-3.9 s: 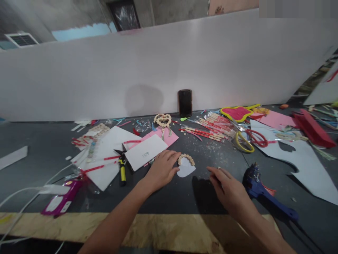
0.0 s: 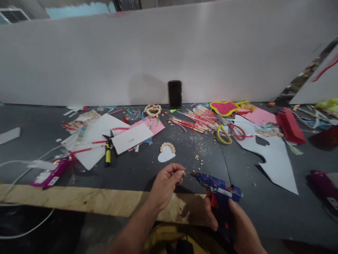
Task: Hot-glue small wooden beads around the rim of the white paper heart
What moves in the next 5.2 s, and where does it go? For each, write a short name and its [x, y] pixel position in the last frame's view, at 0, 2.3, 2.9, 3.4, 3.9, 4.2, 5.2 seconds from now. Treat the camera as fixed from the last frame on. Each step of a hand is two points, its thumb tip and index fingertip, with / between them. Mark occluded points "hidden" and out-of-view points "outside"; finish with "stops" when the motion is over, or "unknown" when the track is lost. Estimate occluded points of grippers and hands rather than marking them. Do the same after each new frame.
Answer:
blue hot glue gun: [219, 189] [217, 193] [228, 172] stops
small wooden bead cluster: [184, 174] [185, 175] [181, 174] [177, 178] [182, 179] [187, 182] [188, 182]
left hand: [184, 170]/[183, 169] [185, 173]/[183, 173] [181, 173]/[179, 172] [177, 177]/[176, 177] [180, 179]/[181, 179] [185, 182]/[186, 182] [184, 181]/[186, 182]
right hand: [226, 196]/[207, 197] [218, 203]/[206, 203] [229, 178]/[234, 164] [196, 170]/[192, 172] [187, 179]/[186, 183] [189, 182]/[189, 186] [197, 185]/[198, 177]

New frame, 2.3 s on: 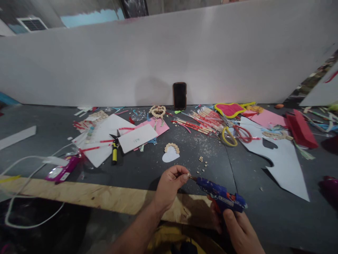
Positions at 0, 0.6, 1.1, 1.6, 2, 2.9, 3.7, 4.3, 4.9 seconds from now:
blue hot glue gun: [222, 195] [233, 175] [233, 177] [233, 177] [233, 177] [233, 177] [234, 178] [250, 190] [233, 191]
small wooden bead cluster: [190, 176] [185, 174] [182, 178] [186, 180] [192, 183] stops
left hand: [190, 174]/[187, 174] [185, 174]/[183, 173] [181, 177]/[180, 177] [184, 179]/[185, 180] [189, 183]/[190, 183] [188, 182]/[190, 183] [190, 180]/[194, 179] [204, 170]/[204, 172] [197, 168]/[196, 166]
right hand: [222, 205]/[210, 205] [234, 181]/[239, 167] [200, 172]/[196, 173] [191, 180]/[190, 184] [194, 183]/[193, 186] [201, 186]/[202, 178] [240, 187]/[242, 173] [246, 201]/[241, 188] [236, 202]/[220, 201]

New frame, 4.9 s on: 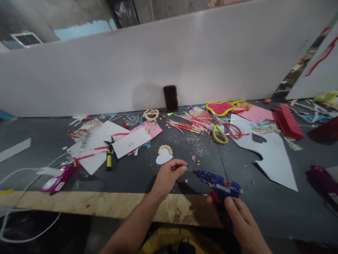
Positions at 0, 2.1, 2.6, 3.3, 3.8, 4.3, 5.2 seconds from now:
blue hot glue gun: [221, 186] [212, 187] [218, 175] stops
small wooden bead: [187, 169] [182, 171] [180, 174] [178, 179] hidden hidden hidden
left hand: [187, 167]/[186, 165] [183, 172]/[181, 169] [178, 177]/[180, 176] [175, 180]/[179, 178] [179, 182]/[183, 180] [183, 184]/[183, 182] [183, 186]/[183, 185]
right hand: [224, 196]/[210, 197] [213, 199]/[207, 197] [220, 182]/[224, 168] [188, 180]/[187, 182] [186, 184]/[183, 184] [187, 186]/[184, 184] [186, 187]/[184, 187]

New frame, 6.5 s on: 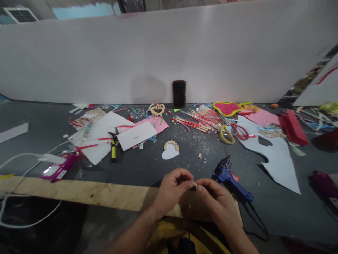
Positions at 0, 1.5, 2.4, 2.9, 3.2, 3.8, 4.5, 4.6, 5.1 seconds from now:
small wooden bead cluster: [194, 183] [197, 191] stops
left hand: [194, 182]/[192, 180] [197, 189]/[197, 190] [197, 189]/[196, 194] [196, 184]/[197, 193] [199, 189]/[197, 188] [197, 189]/[197, 190] [198, 188]/[195, 188] [197, 187]/[195, 188] [199, 193]/[197, 191]
right hand: [198, 186]/[194, 186] [199, 194]/[194, 187] [199, 196]/[195, 189] [201, 189]/[198, 192] [200, 188]/[199, 190] [200, 188]/[200, 192] [203, 187]/[201, 185] [202, 190]/[201, 185] [202, 191]/[198, 190]

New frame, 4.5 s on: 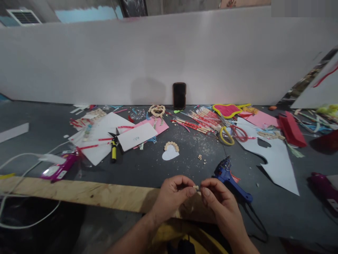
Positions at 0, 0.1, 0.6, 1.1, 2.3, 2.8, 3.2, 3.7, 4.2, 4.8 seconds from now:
blue hot glue gun: [228, 177] [228, 177] [228, 177] [228, 177] [228, 177] [228, 177] [228, 177] [228, 177] [228, 177] [245, 177]
small wooden bead cluster: [198, 188] [198, 188] [198, 189] [198, 188] [202, 181] [205, 181] [202, 179] [201, 177] [199, 177] [203, 170]
left hand: [197, 188]/[195, 189] [197, 188]/[194, 188] [199, 193]/[196, 191] [195, 188]/[195, 186] [194, 182]/[195, 183] [193, 183]/[195, 183] [192, 181]/[194, 182] [189, 180]/[195, 179] [190, 180]/[192, 181] [183, 179]/[184, 180]
right hand: [202, 188]/[201, 185] [202, 190]/[201, 185] [202, 191]/[198, 190] [201, 190]/[199, 189] [259, 183]/[253, 173] [264, 191]/[245, 177] [263, 189]/[247, 174] [265, 191]/[246, 178] [237, 191]/[237, 177] [243, 183]/[241, 173]

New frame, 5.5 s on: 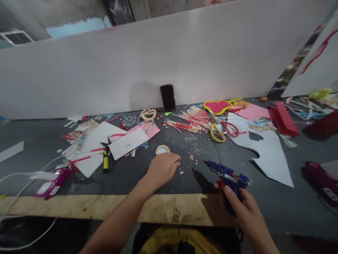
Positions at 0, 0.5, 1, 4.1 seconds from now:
blue hot glue gun: [229, 179] [222, 177] [223, 177] [213, 186]
left hand: [178, 162]/[180, 162] [185, 156]/[186, 157] [193, 155]/[193, 158] [183, 170]/[181, 168]
right hand: [223, 186]/[217, 184] [218, 187]/[213, 185] [221, 187]/[215, 185] [207, 200]/[204, 197]

